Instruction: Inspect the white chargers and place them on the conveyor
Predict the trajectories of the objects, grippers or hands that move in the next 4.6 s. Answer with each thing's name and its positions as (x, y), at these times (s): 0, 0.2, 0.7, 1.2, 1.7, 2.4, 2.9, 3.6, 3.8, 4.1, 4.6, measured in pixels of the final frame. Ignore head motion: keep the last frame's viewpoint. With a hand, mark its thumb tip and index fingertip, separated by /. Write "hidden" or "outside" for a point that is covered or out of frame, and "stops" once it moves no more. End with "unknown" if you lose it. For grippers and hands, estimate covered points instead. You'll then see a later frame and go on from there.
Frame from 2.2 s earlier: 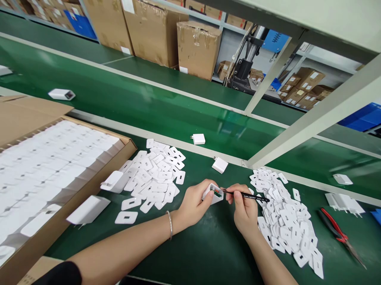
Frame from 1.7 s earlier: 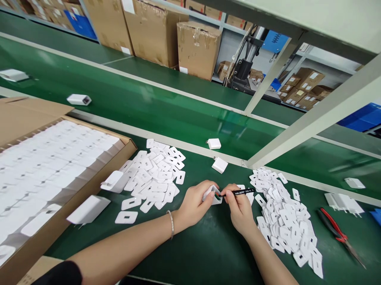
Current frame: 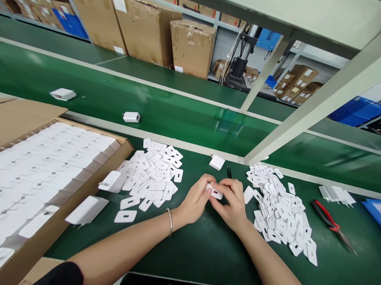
white charger: (213, 190) (214, 190) (215, 188) (215, 187) (213, 185) (203, 168) (210, 177) (220, 180) (192, 180) (71, 182) hidden
white slotted charger cover: (216, 193) (216, 194) (216, 193) (215, 192) (214, 188) (205, 171) (211, 180) (220, 190) hidden hidden hidden
white charger: (132, 117) (132, 117) (132, 117) (132, 117) (132, 117) (211, 138) (220, 159) stops
left hand: (211, 185)/(216, 187) (208, 189)/(215, 184) (214, 188)/(222, 182) (215, 189)/(224, 185) (213, 182)/(221, 179) (198, 167)/(205, 161) (206, 179)/(215, 171) (222, 183)/(220, 164) (195, 186)/(192, 164) (87, 182)/(68, 170) (76, 189)/(68, 190)
right hand: (213, 193)/(212, 183) (221, 190)/(217, 175) (218, 188)/(214, 179) (217, 189)/(214, 179) (217, 183)/(212, 175) (215, 144)/(215, 137) (219, 173)/(215, 163) (223, 190)/(224, 170) (217, 191)/(219, 173) (227, 182)/(223, 179) (226, 183)/(228, 176)

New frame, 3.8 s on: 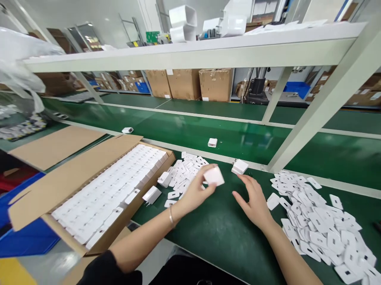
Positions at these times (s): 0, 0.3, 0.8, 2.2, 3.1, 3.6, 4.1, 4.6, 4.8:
white charger: (214, 177) (146, 175) hidden hidden hidden hidden hidden hidden hidden
white charger: (213, 142) (213, 142) (213, 142) (280, 167) (233, 182) (231, 193) (227, 201) (228, 202) (223, 194)
white slotted charger cover: hidden hidden hidden (263, 181) (256, 178) (248, 179) (243, 179) stops
left hand: (216, 181)/(214, 165) (153, 176)/(145, 168) (147, 181)/(142, 183) (250, 171)/(260, 168) (222, 195)/(223, 197) (221, 212)/(226, 224) (219, 219)/(228, 214) (224, 222)/(234, 237) (224, 209)/(230, 204)
right hand: (236, 190)/(237, 174) (246, 183)/(243, 182) (248, 188)/(250, 181) (266, 190)/(261, 184) (256, 180)/(257, 173) (249, 182)/(249, 173) (244, 183)/(242, 173) stops

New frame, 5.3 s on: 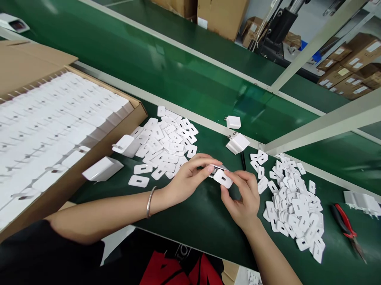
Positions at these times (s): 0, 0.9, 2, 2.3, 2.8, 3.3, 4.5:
left hand: (213, 166)/(221, 166) (218, 174)/(226, 167) (219, 172)/(226, 170) (220, 172)/(226, 172) (220, 174)/(226, 172) (220, 173)/(229, 173) (215, 168)/(225, 164)
right hand: (225, 182)/(224, 172) (223, 182)/(220, 171) (227, 173)/(220, 166) (227, 171)/(219, 171) (225, 173)/(218, 170) (229, 173)/(220, 168) (221, 179)/(225, 163)

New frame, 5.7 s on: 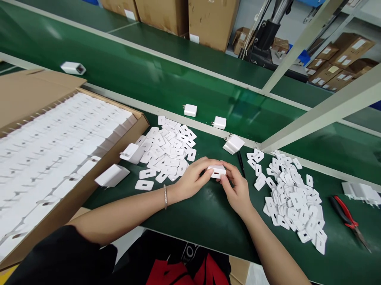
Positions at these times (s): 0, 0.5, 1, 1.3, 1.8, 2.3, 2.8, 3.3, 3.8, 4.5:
white charger: (217, 171) (215, 171) (213, 174) (171, 139) (108, 141) hidden hidden hidden hidden hidden
white charger: (73, 68) (73, 68) (73, 68) (73, 68) (73, 68) (73, 68) (178, 107) (214, 121) (244, 185) (234, 183)
left hand: (214, 168)/(223, 165) (212, 173)/(222, 169) (218, 165)/(224, 159) (177, 142)/(183, 125) (112, 144)/(116, 137) (195, 155)/(195, 144) (186, 109)/(179, 95) (212, 110)/(213, 113) (217, 171)/(232, 173) (211, 172)/(229, 177)
right hand: (222, 174)/(219, 162) (219, 179)/(219, 162) (216, 182)/(218, 162) (230, 170)/(233, 157) (246, 165)/(253, 161) (253, 166)/(255, 160) (253, 168)/(254, 165) (249, 167)/(254, 167) (247, 166)/(252, 166) (246, 167)/(249, 167)

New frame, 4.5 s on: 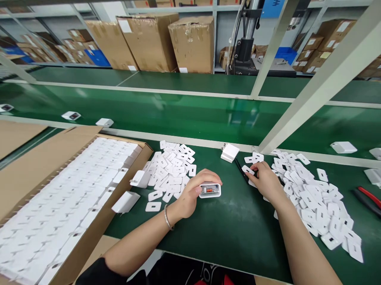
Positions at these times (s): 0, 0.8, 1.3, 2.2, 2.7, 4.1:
white charger: (210, 190) (215, 188) (214, 185) (218, 186) stops
white slotted charger cover: (248, 170) (220, 179) (217, 186) (222, 193) (221, 196) (221, 190)
left hand: (202, 183)/(222, 185) (210, 173)/(224, 179) (215, 184)/(223, 179) (219, 191)/(223, 176) (221, 191)/(215, 187) (220, 187)/(220, 180)
right hand: (247, 171)/(251, 171) (230, 183)/(216, 177) (227, 184)/(219, 171) (228, 185)/(225, 178) (223, 189)/(221, 179) (222, 186)/(222, 174)

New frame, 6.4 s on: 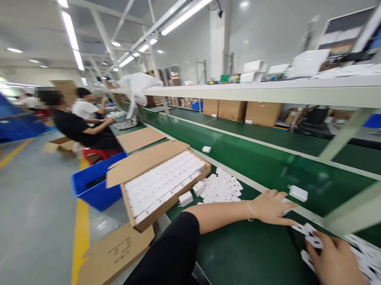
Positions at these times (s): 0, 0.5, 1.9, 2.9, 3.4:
white charger: (287, 206) (283, 210) (282, 244) (272, 237) (274, 234)
white slotted charger cover: (314, 241) (305, 235) (285, 249) (277, 243) (273, 238)
white charger: (207, 149) (207, 149) (207, 149) (266, 195) (278, 206)
left hand: (297, 226)/(297, 203) (282, 218)/(288, 203) (280, 243)/(288, 247) (273, 235)/(281, 242) (273, 230)/(278, 234)
right hand: (309, 238)/(311, 234) (309, 240)/(302, 229) (264, 193)/(266, 182) (277, 207)/(278, 199) (283, 231)/(268, 231)

